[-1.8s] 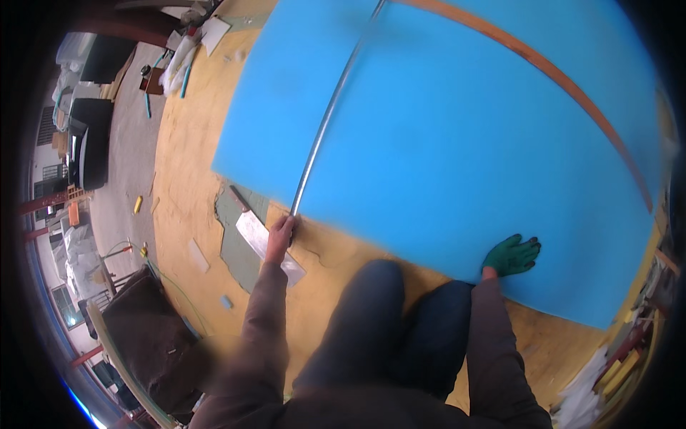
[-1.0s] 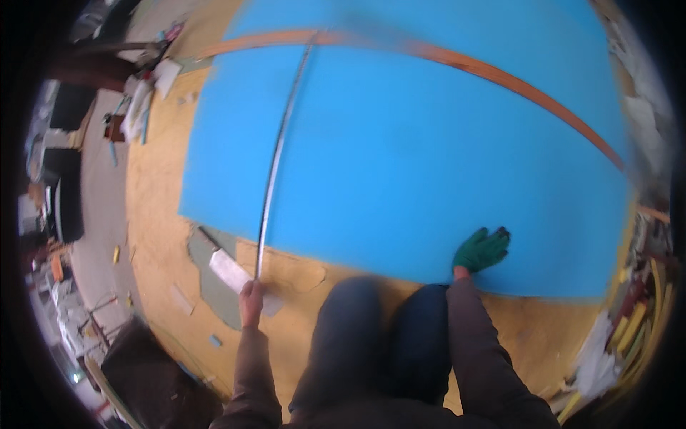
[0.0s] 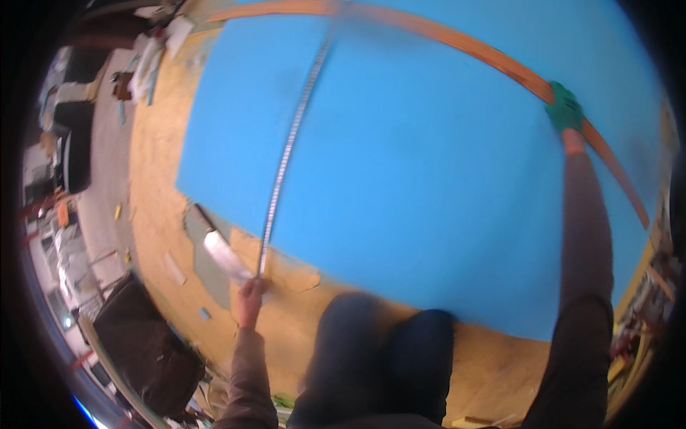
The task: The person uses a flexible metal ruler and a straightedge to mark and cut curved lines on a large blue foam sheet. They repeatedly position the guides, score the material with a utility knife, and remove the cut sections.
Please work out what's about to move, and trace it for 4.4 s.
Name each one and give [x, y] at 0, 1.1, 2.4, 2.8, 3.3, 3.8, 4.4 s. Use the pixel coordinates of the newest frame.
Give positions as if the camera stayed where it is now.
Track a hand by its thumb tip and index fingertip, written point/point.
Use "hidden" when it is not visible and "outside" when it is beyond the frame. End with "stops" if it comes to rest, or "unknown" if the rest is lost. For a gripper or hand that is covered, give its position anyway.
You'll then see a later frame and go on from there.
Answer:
metal tape measure: [257, 285] [262, 297] [261, 299] [254, 288] [257, 286] [256, 271] [251, 284]
long wooden straightedge: [461, 41] [447, 59] [424, 54] [433, 29] [433, 30] [401, 24] [401, 24]
left hand: [258, 281]/[263, 281] [264, 294]/[269, 296] [261, 301]/[264, 303] [255, 285]/[260, 289] [258, 281]/[262, 283] [256, 267]/[265, 274] [253, 280]/[258, 285]
right hand: [549, 102]/[550, 79] [501, 226]/[519, 220] [497, 100]/[500, 74] [513, 78]/[512, 55] [515, 72]/[516, 54] [514, 157]/[532, 149] [507, 165]/[524, 158]

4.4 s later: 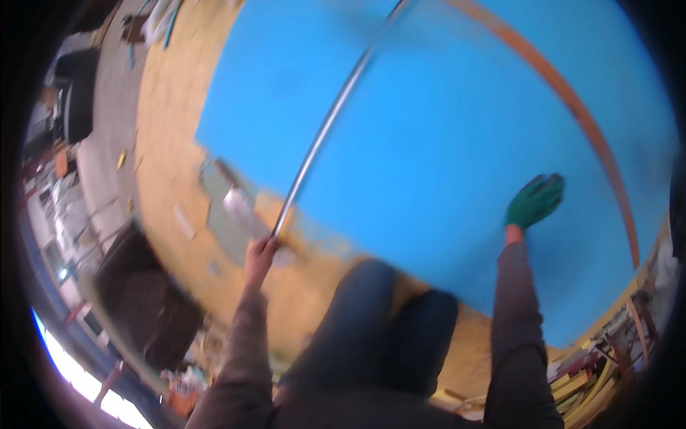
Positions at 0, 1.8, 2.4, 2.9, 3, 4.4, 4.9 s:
metal tape measure: [270, 245] [276, 242] [280, 243] [279, 242] [280, 243] [283, 240] [425, 263]
long wooden straightedge: [525, 49] [495, 20] [509, 25] [519, 22] [520, 22] [538, 63] [538, 63]
left hand: [273, 240]/[277, 246] [278, 239]/[281, 245] [283, 238]/[286, 246] [282, 238]/[286, 243] [282, 238]/[286, 243] [285, 237]/[287, 244] [421, 268]/[429, 270]
right hand: [540, 176]/[556, 175] [550, 79]/[557, 61] [559, 86]/[567, 68] [564, 83]/[574, 68] [564, 83]/[573, 69] [560, 156]/[564, 132] [419, 265]/[423, 249]

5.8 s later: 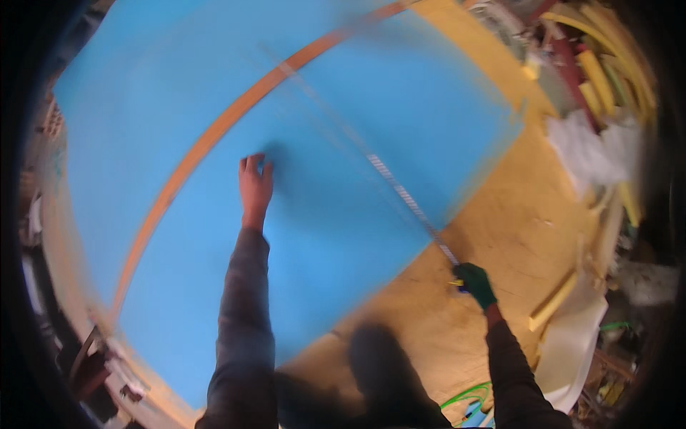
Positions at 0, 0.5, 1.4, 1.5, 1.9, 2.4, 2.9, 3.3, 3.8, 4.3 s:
metal tape measure: [461, 279] [485, 286] [485, 276] stops
long wooden straightedge: [220, 127] [209, 134] [200, 116] [200, 115] [205, 111] [208, 112] [206, 111] stops
left hand: [267, 166]/[262, 157] [225, 133]/[213, 119] [216, 126]/[211, 114] [217, 126]/[211, 114] [225, 121]/[218, 108] [229, 124]/[220, 112] [222, 126]/[217, 114] stops
right hand: [460, 269]/[455, 271] [484, 277]/[481, 280] [485, 275]/[484, 276] stops

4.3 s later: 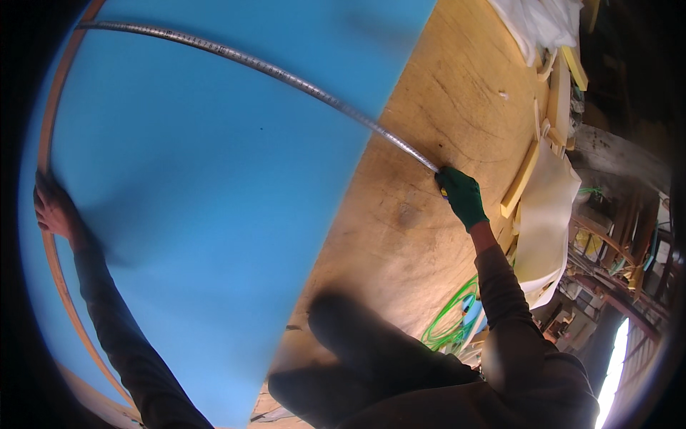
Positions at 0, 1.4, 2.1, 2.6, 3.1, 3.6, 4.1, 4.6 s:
metal tape measure: [443, 181] [441, 176] [326, 355] [289, 424] [300, 402] [296, 405] stops
long wooden straightedge: [44, 158] [65, 240] stops
left hand: [49, 178]/[38, 171] [225, 389]/[214, 383] [288, 391]/[277, 380] [275, 413]/[283, 409] [291, 393]/[298, 390] [289, 397]/[294, 392] stops
right hand: [442, 181]/[441, 180] [434, 166]/[431, 164] [307, 328]/[300, 321] [281, 391]/[269, 388] [272, 309]/[274, 303] [281, 302]/[287, 300] [280, 299]/[288, 298] [282, 294]/[291, 297]

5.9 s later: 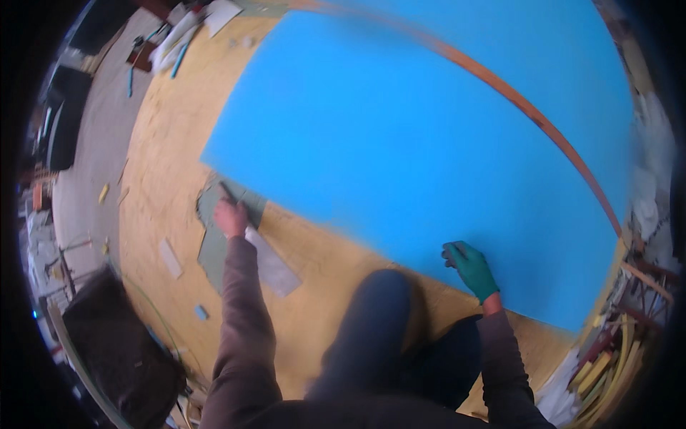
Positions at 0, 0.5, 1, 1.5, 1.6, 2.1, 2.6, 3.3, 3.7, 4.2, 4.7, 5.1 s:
cleaver with wooden handle: [257, 245] [290, 237] [552, 221] [553, 221] [551, 224] [550, 231] [548, 232] [613, 183] [459, 4] outside [325, 1] outside
left hand: [241, 202]/[229, 202] [272, 203]/[252, 186] [518, 264]/[539, 257] [412, 85]/[407, 62] [412, 64]/[394, 38] [416, 50]/[365, 25] [397, 67]/[364, 34] [412, 57]/[370, 30] [417, 57]/[374, 30] [421, 55]/[378, 33] [424, 56]/[381, 36] [412, 55]/[384, 38]
right hand: [452, 247]/[446, 249] [377, 257]/[348, 272] [532, 230]/[515, 216] [549, 201]/[542, 191] [546, 210]/[540, 203] [541, 220]/[535, 222] [531, 221]/[523, 222] [604, 182]/[595, 182] [480, 30]/[477, 33] [372, 12]/[377, 16] [363, 16]/[365, 17] [327, 8]/[329, 8]

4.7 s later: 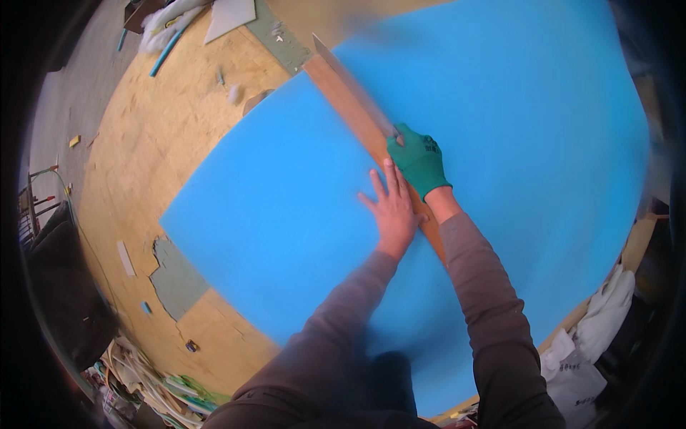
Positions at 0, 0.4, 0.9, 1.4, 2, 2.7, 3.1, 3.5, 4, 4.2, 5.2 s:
cleaver with wooden handle: [358, 90] [329, 58] [350, 88] [408, 176] [457, 271] [473, 310] [474, 318] [474, 319] [472, 310] [477, 309] [485, 342]
left hand: [420, 217]/[395, 169] [411, 204]/[397, 170] [406, 204]/[393, 169] [410, 210]/[384, 159] [405, 203]/[378, 154] [430, 259]/[421, 222] [436, 264]/[427, 231] [453, 296]/[455, 273] [445, 283]/[443, 256] [427, 260]/[433, 233] [450, 291]/[456, 264]
right hand: [389, 142]/[393, 136] [355, 97]/[361, 89] [377, 129]/[377, 126] [435, 229]/[436, 222] [475, 303]/[475, 297] [485, 331]/[484, 328] [488, 342]/[487, 335] [486, 338]/[485, 334] [482, 332]/[481, 329] [475, 327]/[476, 323] [497, 360]/[496, 355]

